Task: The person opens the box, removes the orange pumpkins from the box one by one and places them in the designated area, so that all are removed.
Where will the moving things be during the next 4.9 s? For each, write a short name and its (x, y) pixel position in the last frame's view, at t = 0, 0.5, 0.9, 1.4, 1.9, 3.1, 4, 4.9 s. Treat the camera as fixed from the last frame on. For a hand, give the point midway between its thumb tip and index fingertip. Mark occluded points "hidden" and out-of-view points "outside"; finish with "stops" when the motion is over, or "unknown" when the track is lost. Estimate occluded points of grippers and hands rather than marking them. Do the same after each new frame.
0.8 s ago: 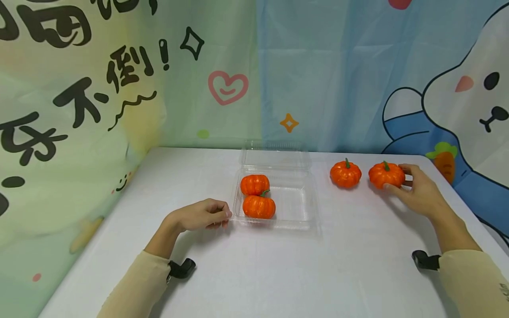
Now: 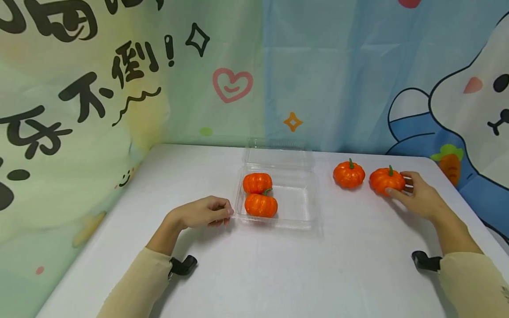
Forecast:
right hand: (398, 179) (398, 172) (390, 166) (369, 163) (347, 161) (300, 175) (280, 188) (273, 193)

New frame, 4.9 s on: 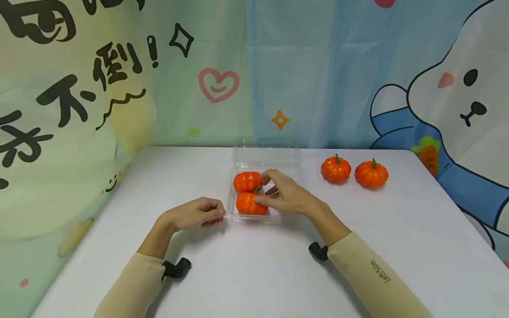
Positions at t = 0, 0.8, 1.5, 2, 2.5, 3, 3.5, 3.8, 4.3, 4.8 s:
small orange pumpkin: (252, 203) (254, 202) (258, 200) (259, 193) (261, 193) (267, 192) (280, 187) (288, 184) (300, 182) (318, 181)
right hand: (264, 190) (261, 191) (265, 190) (267, 190) (269, 190) (275, 190) (287, 186) (296, 183) (307, 181) (324, 181)

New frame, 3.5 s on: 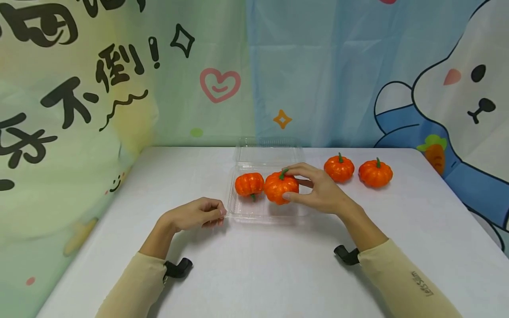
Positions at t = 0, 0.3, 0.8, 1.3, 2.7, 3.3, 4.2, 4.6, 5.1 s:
small orange pumpkin: (282, 187) (289, 184) (302, 181) (319, 180) (364, 188) (379, 194) (387, 198) (389, 201) (389, 203)
right hand: (289, 186) (297, 183) (309, 180) (326, 180) (370, 187) (386, 191) (393, 195) (398, 193) (396, 191)

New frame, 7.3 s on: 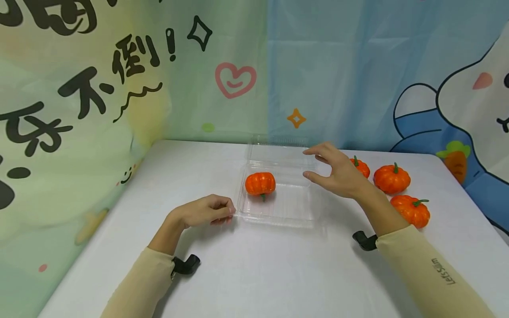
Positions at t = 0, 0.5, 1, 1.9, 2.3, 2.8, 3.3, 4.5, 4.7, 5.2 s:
small orange pumpkin: (260, 184) (260, 184) (260, 184) (260, 184) (259, 184) (259, 184) (264, 186) (286, 177) (295, 177) (318, 176)
right hand: (309, 165) (293, 170) (272, 176) (265, 189) (264, 189) (266, 187) (268, 186) (293, 181) (302, 180) (326, 178)

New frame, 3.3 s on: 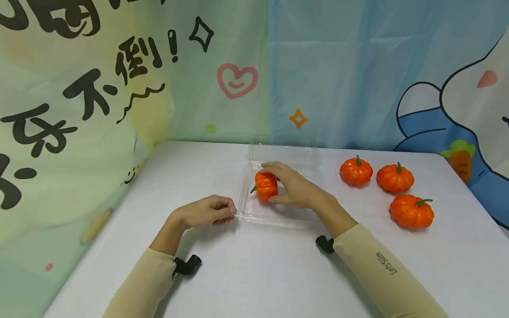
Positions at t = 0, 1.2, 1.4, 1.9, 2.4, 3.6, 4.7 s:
small orange pumpkin: (266, 185) (288, 177) (297, 177) (320, 176) (337, 180) (356, 193) (357, 198)
right hand: (270, 186) (295, 180) (304, 180) (328, 178) (348, 182) (365, 196) (365, 199)

